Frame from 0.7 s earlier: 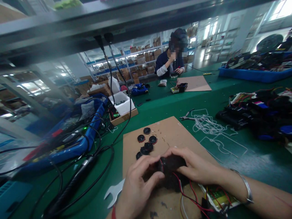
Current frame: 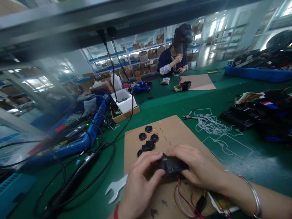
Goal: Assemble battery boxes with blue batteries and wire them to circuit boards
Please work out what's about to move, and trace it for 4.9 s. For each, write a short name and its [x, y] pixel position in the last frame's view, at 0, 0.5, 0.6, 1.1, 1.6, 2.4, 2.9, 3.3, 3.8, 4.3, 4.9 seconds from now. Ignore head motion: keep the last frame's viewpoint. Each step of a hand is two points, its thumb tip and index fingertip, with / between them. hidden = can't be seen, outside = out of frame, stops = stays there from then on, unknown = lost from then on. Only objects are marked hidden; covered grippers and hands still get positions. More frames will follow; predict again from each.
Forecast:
black battery box with blue battery: [173, 167] [175, 171] [176, 174] [175, 174] [175, 174] [178, 175] [179, 175] [176, 174] [175, 172] [175, 168] [175, 172]
silver open-end wrench: [120, 186] [120, 186] [120, 186] [120, 186] [120, 186] [120, 186] [120, 186] [120, 186] [120, 186] [120, 186] [120, 194]
small round black speaker: [161, 162] [162, 164] [161, 160] [163, 165] [162, 165] hidden hidden [164, 168] [162, 167] [162, 163] [162, 171]
left hand: [161, 169]/[162, 158] [160, 171]/[164, 160] [156, 172]/[167, 166] [160, 175]/[166, 162] [161, 173]/[159, 154] [156, 179]/[168, 170] [157, 179]/[170, 167] [164, 178]/[166, 162] [164, 176]/[167, 159] [119, 182]/[122, 163] [118, 199]/[121, 209]
right hand: [183, 168]/[165, 158] [178, 167]/[166, 162] [174, 168]/[166, 164] [175, 171]/[167, 165] [173, 171]/[167, 166] [174, 171]/[168, 166] [175, 171]/[168, 167] [180, 174]/[168, 167] [182, 171]/[167, 163] [181, 167]/[167, 162] [186, 172]/[166, 165]

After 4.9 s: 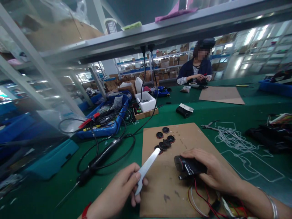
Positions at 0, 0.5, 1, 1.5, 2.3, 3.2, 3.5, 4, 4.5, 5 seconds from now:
black battery box with blue battery: [191, 168] [191, 170] [191, 173] [192, 175] [194, 174] [199, 175] [193, 177] [193, 159] [190, 163] [190, 166]
circuit board in white frame: [237, 210] [237, 210] [237, 210] [237, 210] [237, 210] [237, 210] [237, 210] [244, 208] [235, 209] [243, 218]
silver open-end wrench: [146, 168] [155, 176] [158, 169] [166, 173] [170, 167] [146, 167] [139, 171] stops
small round black speaker: [178, 164] [179, 167] [178, 168] [179, 170] [181, 167] [186, 166] hidden hidden hidden hidden
small round black speaker: [163, 146] [163, 146] [163, 146] [163, 146] [163, 146] [163, 146] [163, 146] [163, 146] [162, 147] [179, 158]
left hand: [144, 171]/[144, 181] [156, 180]/[155, 185] [155, 170]/[159, 171] [156, 176]/[156, 181] [166, 170]/[159, 171] [145, 166]/[142, 168] [191, 176]/[189, 162] [204, 176]/[202, 166] [166, 149]/[164, 142] [181, 164]/[183, 148]
right hand: [201, 171]/[183, 160] [201, 171]/[183, 161] [195, 172]/[181, 165] [201, 176]/[182, 165] [197, 173]/[185, 164] [195, 162]/[190, 163] [192, 168]/[188, 169] [206, 170]/[182, 148] [191, 181]/[181, 152] [190, 184]/[180, 152]

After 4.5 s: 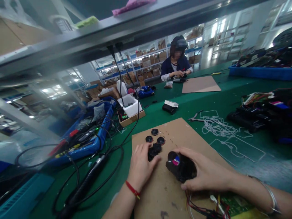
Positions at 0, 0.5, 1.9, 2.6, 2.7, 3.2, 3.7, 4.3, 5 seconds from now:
black battery box with blue battery: [182, 167] [182, 171] [185, 177] [185, 177] [184, 177] [183, 178] [184, 178] [182, 183] [183, 188]
circuit board in white frame: [233, 206] [240, 216] stops
silver open-end wrench: [115, 198] [115, 198] [115, 198] [115, 198] [115, 198] [115, 198] [115, 198] [124, 207] [149, 218]
small round black speaker: [152, 153] [170, 164] [176, 167] [173, 167] [173, 171] [171, 168] [172, 165] [169, 174] [169, 180]
left hand: [156, 155]/[153, 148] [171, 173]/[170, 153] [170, 176]/[179, 165] [170, 177]/[180, 167] [172, 178]/[176, 162] [171, 175]/[174, 161] [169, 180]/[179, 168] [126, 208]/[124, 212] [151, 211]/[151, 205]
right hand: [185, 189]/[171, 156] [185, 194]/[169, 156] [186, 200]/[171, 162] [186, 201]/[170, 164] [186, 200]/[171, 165] [186, 202]/[170, 165] [189, 202]/[170, 166] [190, 211]/[169, 168] [190, 211]/[168, 173]

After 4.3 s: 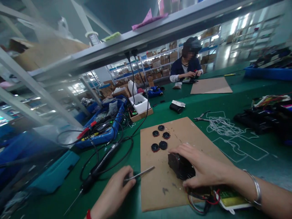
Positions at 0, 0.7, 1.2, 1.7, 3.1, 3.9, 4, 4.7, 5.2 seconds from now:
black battery box with blue battery: [182, 167] [182, 170] [180, 174] [179, 175] [178, 170] [182, 145] [183, 144] [179, 156] [179, 151]
silver open-end wrench: [135, 176] [153, 179] [156, 179] [155, 181] [134, 164] [130, 171] stops
small round black speaker: [172, 161] [172, 166] [171, 169] [173, 173] [172, 167] hidden hidden hidden hidden
left hand: [136, 180]/[134, 183] [155, 178]/[155, 179] [149, 191]/[157, 180] [149, 192]/[152, 194] [138, 166]/[134, 172] [176, 157]/[175, 144] [176, 158]/[178, 146] [167, 151]/[165, 145] [171, 156]/[177, 148]
right hand: [187, 187]/[171, 155] [186, 187]/[170, 159] [185, 192]/[171, 165] [179, 191]/[175, 170] [184, 191]/[175, 162] [185, 132]/[183, 137] [185, 134]/[185, 139] [184, 145]/[177, 141] [209, 163]/[201, 149]

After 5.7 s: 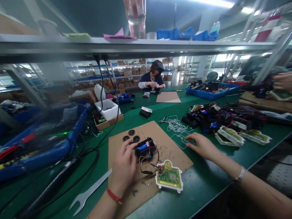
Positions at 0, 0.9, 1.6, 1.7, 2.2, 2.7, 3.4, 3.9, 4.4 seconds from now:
circuit board in white frame: [169, 176] [169, 176] [169, 176] [169, 176] [168, 181] [165, 182] [158, 183] stops
thin white gasket loop: [185, 142] [182, 143] [183, 180] [182, 181] [166, 181] [161, 182] [150, 164] [145, 153] [147, 156]
left hand: [133, 152]/[138, 145] [162, 154]/[165, 143] [183, 197]/[175, 181] [176, 203]/[175, 186] [155, 191]/[152, 188] [142, 181]/[137, 181] [137, 154]/[135, 151] [137, 146]/[135, 143] [139, 147]/[137, 145]
right hand: [186, 145]/[184, 142] [191, 140]/[191, 145] [186, 172]/[185, 171] [186, 170]/[184, 171] [178, 168]/[178, 173] [168, 161]/[165, 167] [159, 153]/[160, 156] [151, 142]/[154, 143] [154, 143]/[157, 144]

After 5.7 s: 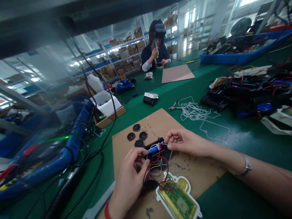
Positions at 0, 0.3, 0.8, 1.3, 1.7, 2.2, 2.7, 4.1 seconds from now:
left hand: [148, 158]/[148, 156] [147, 156]/[146, 155] [146, 155]/[143, 150] [148, 157]/[148, 162] [149, 156]/[147, 161] [144, 154]/[144, 155] [143, 155]/[143, 153] [149, 155]/[156, 144]
right hand: [166, 148]/[166, 144] [166, 142]/[166, 141] [165, 142]/[164, 141] [165, 148]/[161, 140] [166, 144]/[163, 137] [164, 143]/[162, 141] [161, 142]/[160, 139] [159, 138]/[158, 138]

